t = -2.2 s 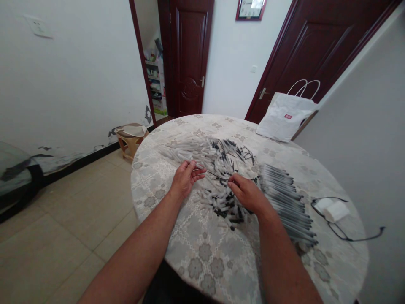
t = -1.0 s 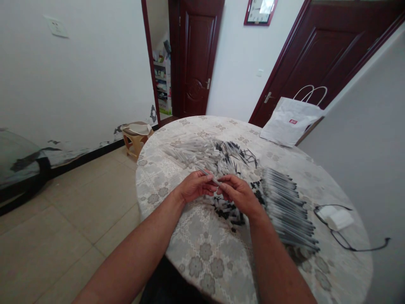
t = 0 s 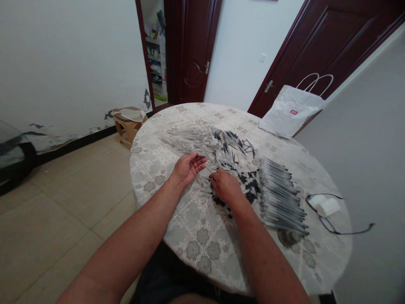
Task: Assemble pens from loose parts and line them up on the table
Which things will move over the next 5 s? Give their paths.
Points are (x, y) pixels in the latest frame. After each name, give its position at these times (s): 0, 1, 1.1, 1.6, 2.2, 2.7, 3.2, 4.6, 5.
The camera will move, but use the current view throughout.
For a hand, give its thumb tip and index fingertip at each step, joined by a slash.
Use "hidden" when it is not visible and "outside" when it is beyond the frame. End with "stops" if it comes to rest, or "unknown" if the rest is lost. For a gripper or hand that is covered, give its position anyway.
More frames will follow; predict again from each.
translucent pen barrel: (197, 157) (199, 159) (200, 158) (203, 159) stops
left hand: (197, 153)/(198, 155) (201, 155)/(200, 157) (201, 156)/(200, 157) (206, 159)/(204, 158) (209, 161)/(206, 159) (209, 161)/(207, 160) (210, 162)/(209, 161) stops
right hand: (212, 180)/(211, 180) (221, 170)/(219, 166) (221, 167)/(220, 163) (219, 166)/(219, 164) (218, 167)/(218, 165) (218, 167)/(218, 164) (222, 166)/(220, 166) (223, 166)/(219, 172) (222, 167)/(219, 174)

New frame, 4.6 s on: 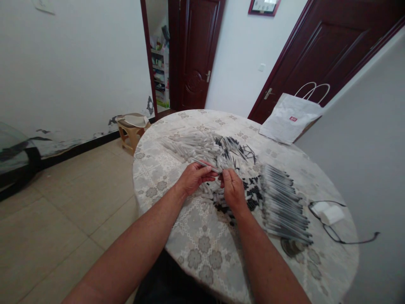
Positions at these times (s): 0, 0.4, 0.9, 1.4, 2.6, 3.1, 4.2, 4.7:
translucent pen barrel: (207, 167) (207, 167) (208, 167) (210, 167) (229, 172) (218, 175) (216, 175) (224, 180)
clear pen cap: hidden hidden hidden hidden (206, 173) (203, 162) (208, 166) (216, 174)
left hand: (212, 168)/(212, 168) (213, 169)/(212, 168) (213, 168)/(212, 167) (213, 168)/(212, 168) (206, 177)/(207, 174) (204, 160)/(203, 160) (208, 163)/(208, 163) (216, 167)/(215, 169)
right hand: (225, 173)/(221, 178) (224, 173)/(221, 180) (225, 174)/(221, 178) (224, 174)/(221, 179) (241, 179)/(237, 175) (230, 184)/(228, 182) (226, 184)/(222, 182) (232, 188)/(230, 188)

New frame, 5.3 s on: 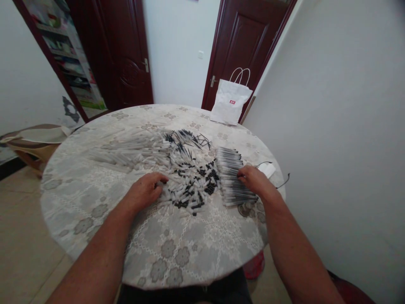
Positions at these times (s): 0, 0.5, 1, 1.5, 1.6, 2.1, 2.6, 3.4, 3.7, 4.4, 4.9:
translucent pen barrel: hidden hidden hidden (158, 173) (155, 173) (144, 169) (144, 166) (144, 167) (156, 172) (143, 172) (141, 169)
thin black pen refill: hidden hidden hidden hidden hidden (189, 161) (173, 168) (171, 168) (166, 172) hidden hidden
left hand: (158, 189)/(167, 183) (161, 188)/(167, 184) (162, 184)/(164, 182) (162, 173)/(163, 176) (159, 169)/(160, 173) (145, 163)/(148, 167) (140, 162)/(145, 165) (143, 162)/(146, 164) (154, 166)/(156, 169) (147, 165)/(149, 170) (142, 163)/(144, 169)
right hand: (242, 178)/(239, 178) (240, 173)/(235, 173) (179, 183)/(182, 183) (168, 181)/(170, 180) (168, 179)/(169, 178) (192, 170)/(192, 169) (186, 170)/(184, 171) (186, 169)/(183, 170) (173, 174)/(172, 173) (164, 180)/(161, 180) (172, 183)/(170, 185)

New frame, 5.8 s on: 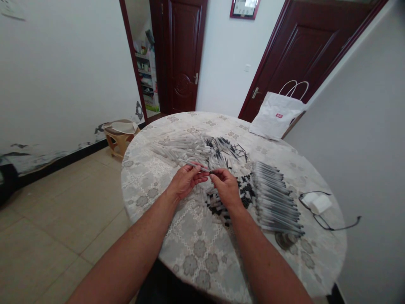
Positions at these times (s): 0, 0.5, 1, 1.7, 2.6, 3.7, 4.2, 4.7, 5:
translucent pen barrel: (199, 169) (201, 170) (198, 170) (199, 171) (200, 170) (201, 170) (218, 173) (217, 175) (215, 175)
clear pen cap: hidden hidden hidden hidden hidden hidden hidden (202, 176) (195, 167)
left hand: (202, 168)/(201, 167) (203, 169)/(204, 168) (204, 170)/(205, 169) (205, 172)/(206, 170) (204, 171)/(206, 170) (206, 173)/(206, 171) (200, 189)/(207, 187) (203, 181)/(206, 179) (194, 164)/(193, 162)
right hand: (212, 175)/(212, 173) (213, 175)/(211, 174) (213, 176)/(214, 175) (216, 175)/(213, 183) (214, 176)/(213, 176) (211, 177)/(209, 177) (228, 179)/(225, 178) (227, 181)/(224, 179) (225, 184)/(222, 180)

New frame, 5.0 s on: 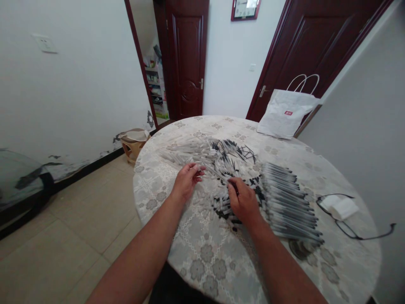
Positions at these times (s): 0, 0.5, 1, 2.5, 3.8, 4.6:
translucent pen barrel: (220, 178) (215, 179) (213, 179) (282, 196) hidden hidden
clear pen cap: (200, 170) (199, 168) (203, 171) (269, 193) hidden hidden
left hand: (199, 167)/(199, 166) (198, 166)/(198, 165) (201, 167)/(201, 166) (203, 189)/(209, 185) (207, 186)/(212, 184) (206, 184)/(212, 182)
right hand: (230, 186)/(227, 182) (226, 189)/(222, 186) (223, 189)/(220, 186) (296, 203)/(292, 202) (223, 174)/(225, 173) (232, 188)/(234, 191)

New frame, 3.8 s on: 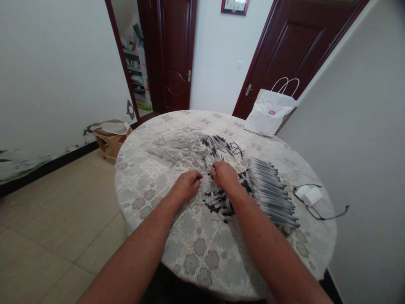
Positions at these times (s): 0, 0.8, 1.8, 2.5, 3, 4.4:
translucent pen barrel: hidden hidden (184, 168) (199, 174) (196, 183) (186, 165)
left hand: (199, 182)/(203, 180) (198, 181)/(203, 178) (189, 163)/(188, 167) (200, 169)/(201, 172) (201, 173)/(203, 176) (192, 164)/(189, 163)
right hand: (214, 170)/(215, 169) (222, 184)/(225, 186) (209, 172)/(205, 170) (206, 184)/(204, 180) (217, 177)/(214, 171) (235, 171)/(236, 172)

